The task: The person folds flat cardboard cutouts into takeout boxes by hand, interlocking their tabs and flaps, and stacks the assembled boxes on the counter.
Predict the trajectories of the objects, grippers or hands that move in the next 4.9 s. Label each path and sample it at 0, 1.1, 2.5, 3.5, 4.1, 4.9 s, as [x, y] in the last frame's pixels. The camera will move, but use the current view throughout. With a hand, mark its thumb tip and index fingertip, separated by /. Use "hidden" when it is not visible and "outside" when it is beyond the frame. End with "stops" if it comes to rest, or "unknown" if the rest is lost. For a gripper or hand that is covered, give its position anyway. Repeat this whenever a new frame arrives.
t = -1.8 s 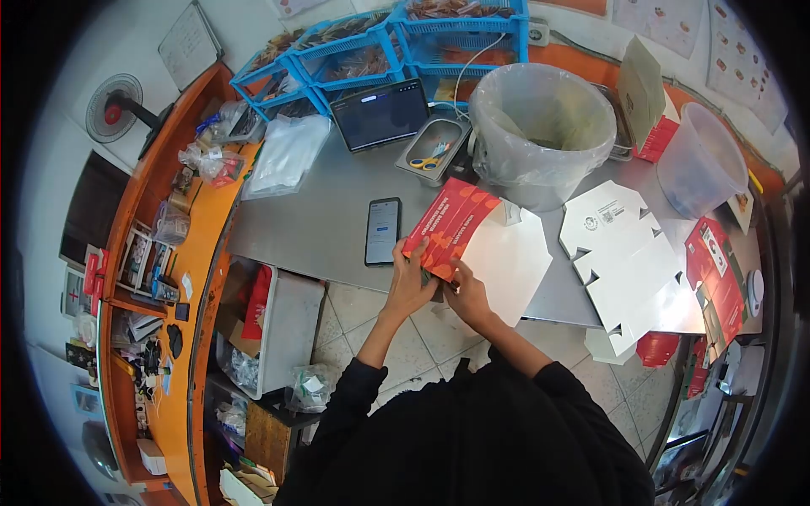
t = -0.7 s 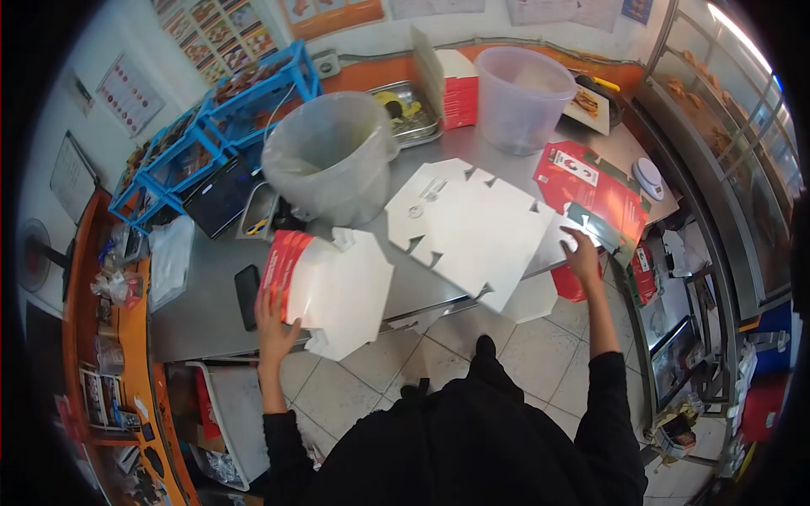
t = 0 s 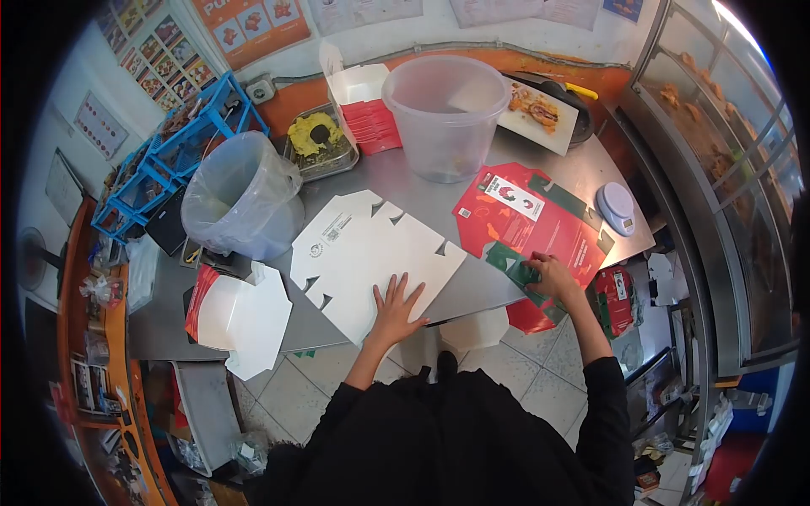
red and green cardboard takeout box: [532, 231] [550, 199] outside [328, 505] [240, 453] [369, 274]
left hand: [427, 318]/[422, 285] [455, 288]/[439, 240] outside outside [281, 476]/[279, 450] [376, 339]/[386, 318]
right hand: [530, 290]/[526, 263] [660, 276]/[649, 275] outside outside [272, 473]/[268, 477] [429, 181]/[418, 184]

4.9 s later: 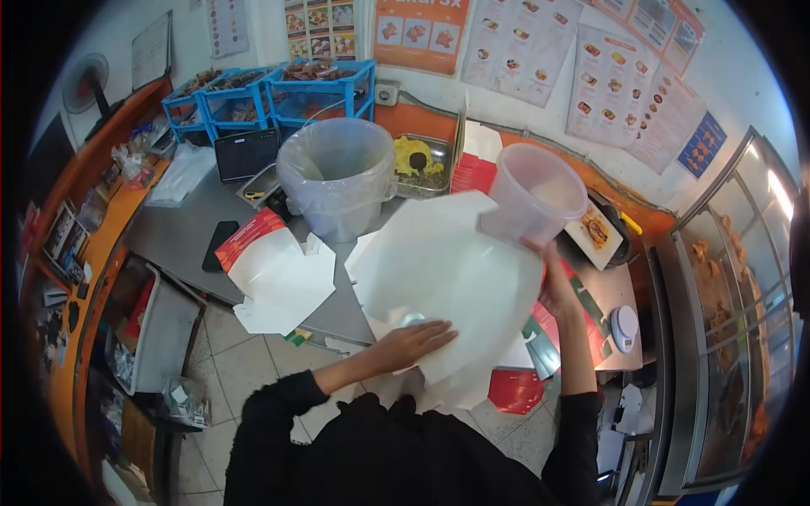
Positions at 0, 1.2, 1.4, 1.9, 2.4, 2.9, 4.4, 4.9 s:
nested stack of red takeout boxes: [270, 268] [270, 268] [270, 268] [270, 268] [270, 268] [270, 268] [262, 242] [258, 249]
red and green cardboard takeout box: [449, 293] [379, 244] [331, 286] [188, 396] [191, 416] [317, 419] [288, 271] [276, 273]
left hand: [428, 348]/[455, 332] [430, 318]/[434, 283] [365, 348]/[375, 336] [213, 449]/[201, 436] [205, 460]/[190, 433] [247, 437]/[235, 395] [234, 285]/[236, 249] [232, 285]/[232, 244]
right hand: [540, 246]/[520, 244] [437, 314]/[437, 296] [364, 353]/[346, 336] [194, 470]/[174, 469] [177, 456]/[130, 408] [331, 392]/[326, 370] [247, 292]/[246, 281] [321, 325]/[331, 311]

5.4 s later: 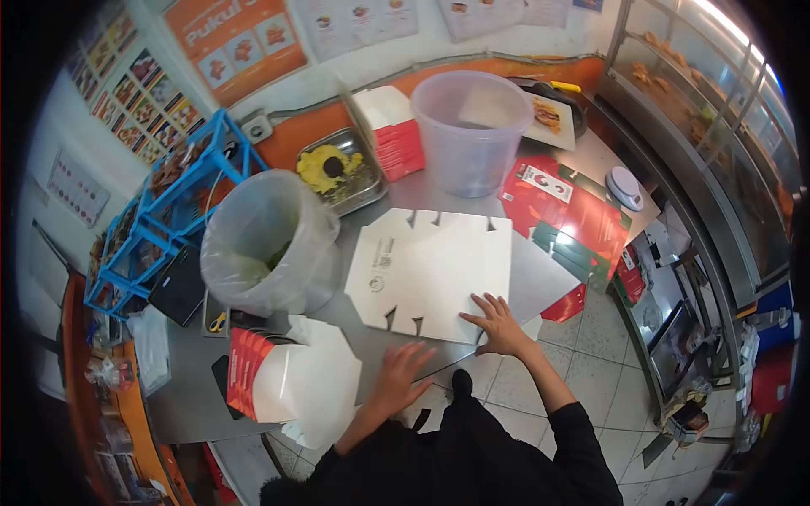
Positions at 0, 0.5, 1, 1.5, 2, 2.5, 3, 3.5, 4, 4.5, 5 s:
red and green cardboard takeout box: [563, 218] [566, 214] [567, 213] [609, 179] [555, 349] [496, 389] outside outside outside [365, 482] [358, 460]
pile of flat white cardboard cutouts: [433, 273] [439, 271] [438, 263] [430, 254] stops
left hand: [431, 381]/[432, 350] [459, 341]/[468, 319] [468, 330]/[474, 307] [513, 301]/[496, 261] [465, 374]/[473, 352] [421, 436]/[422, 407] outside outside outside outside/[411, 505] outside/[371, 486]
right hand: [478, 355]/[462, 315] [575, 261]/[574, 241] [575, 249]/[573, 243] [701, 234]/[698, 228] [705, 399]/[672, 342] [567, 493]/[563, 490] outside outside outside outside outside

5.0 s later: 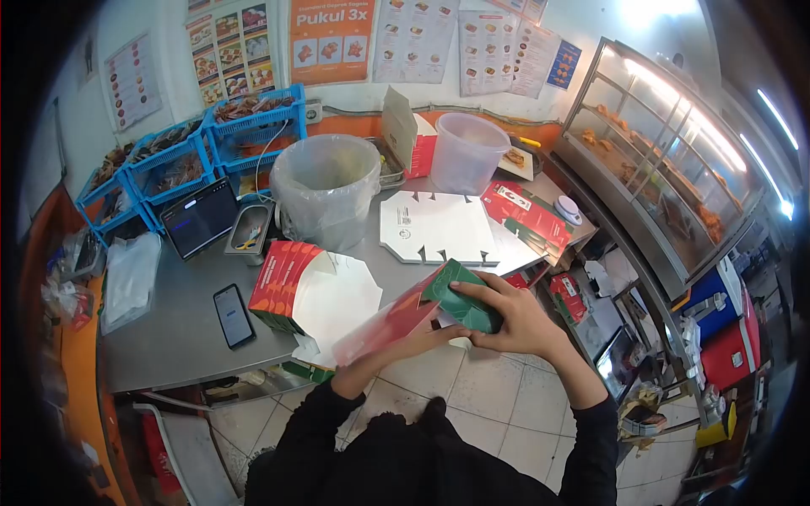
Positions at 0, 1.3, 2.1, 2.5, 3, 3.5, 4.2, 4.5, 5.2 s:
nested stack of red takeout boxes: [304, 293] [304, 293] [304, 293] [304, 293] [304, 293] [304, 293] [286, 278] [283, 279] [290, 280]
red and green cardboard takeout box: [329, 300] [329, 300] [329, 300] [329, 300] [329, 300] [329, 300] [306, 282] hidden hidden
red and green cardboard takeout box: [418, 314] [478, 233] [475, 204] [432, 234] [491, 327] [503, 439] [348, 314] [332, 293] [327, 289]
left hand: [460, 339]/[450, 301] [480, 203]/[483, 193] [493, 243]/[494, 230] [485, 274]/[478, 260] [506, 328]/[515, 292] [481, 433]/[478, 422] [294, 319]/[286, 290] stops
right hand: [477, 334]/[458, 286] [517, 243]/[522, 212] [484, 224]/[481, 210] [473, 271]/[477, 261] [543, 314]/[560, 258] [539, 422]/[524, 408] [336, 273]/[332, 268] [336, 260]/[340, 251] [317, 334]/[314, 328]

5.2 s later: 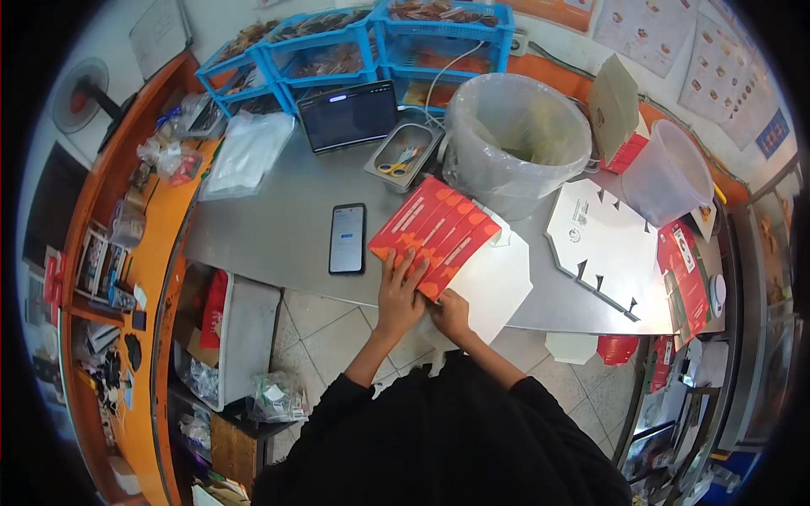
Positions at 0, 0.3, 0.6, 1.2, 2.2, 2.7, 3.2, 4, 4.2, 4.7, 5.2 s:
nested stack of red takeout boxes: [430, 234] [430, 232] [435, 238] [444, 252] stops
red and green cardboard takeout box: [466, 259] [461, 256] [466, 269] [464, 281] stops
red and green cardboard takeout box: [683, 278] [683, 278] [683, 278] [682, 279] [731, 268] [637, 349] [630, 379] [551, 474] [552, 475] [423, 481] [309, 456]
left hand: [417, 289]/[426, 260] [414, 292]/[424, 259] [424, 304]/[417, 257] [564, 274]/[567, 247] [668, 326]/[670, 305] [601, 366]/[600, 354] [591, 421]/[575, 395] outside outside [493, 503]/[482, 491] outside/[311, 464]
right hand: [431, 306]/[431, 299] [423, 301]/[424, 292] [488, 324]/[491, 309] [674, 316]/[684, 299] [762, 334]/[760, 332] [711, 399]/[702, 373] [651, 469]/[651, 469] outside outside outside outside/[272, 503]

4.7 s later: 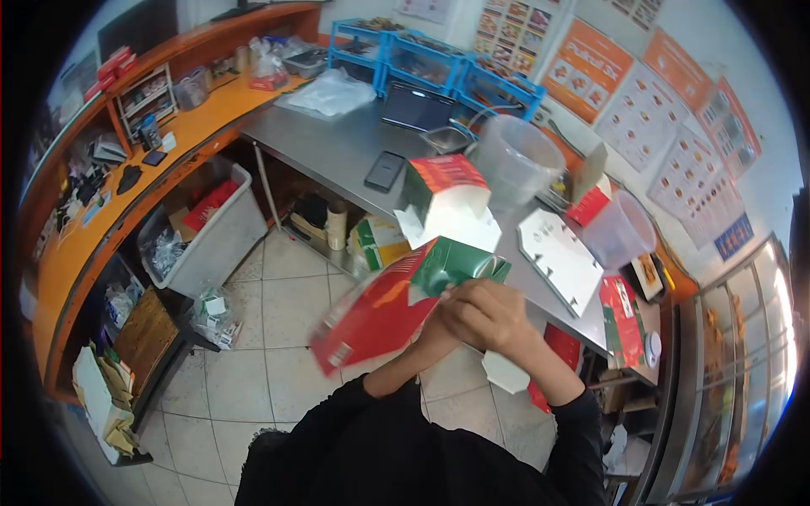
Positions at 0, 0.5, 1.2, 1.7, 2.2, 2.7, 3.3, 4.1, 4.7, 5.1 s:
red and green cardboard takeout box: [399, 301] [325, 199] [317, 70] [293, 53] [314, 55] [328, 79] [397, 302] [464, 233] [464, 211] [464, 208]
left hand: [469, 308]/[462, 290] [356, 246]/[360, 186] [314, 94]/[315, 88] [290, 66]/[299, 58] [315, 101]/[322, 94] [349, 121]/[356, 104] [397, 247]/[425, 240] [431, 203]/[450, 186] stops
right hand: [452, 300]/[455, 303] [373, 197]/[349, 153] [337, 130]/[337, 118] [308, 81]/[302, 65] [289, 60]/[285, 48] [334, 94]/[332, 88] [442, 329]/[460, 308] [484, 209]/[488, 211] [433, 238]/[438, 226] [427, 229]/[435, 212]

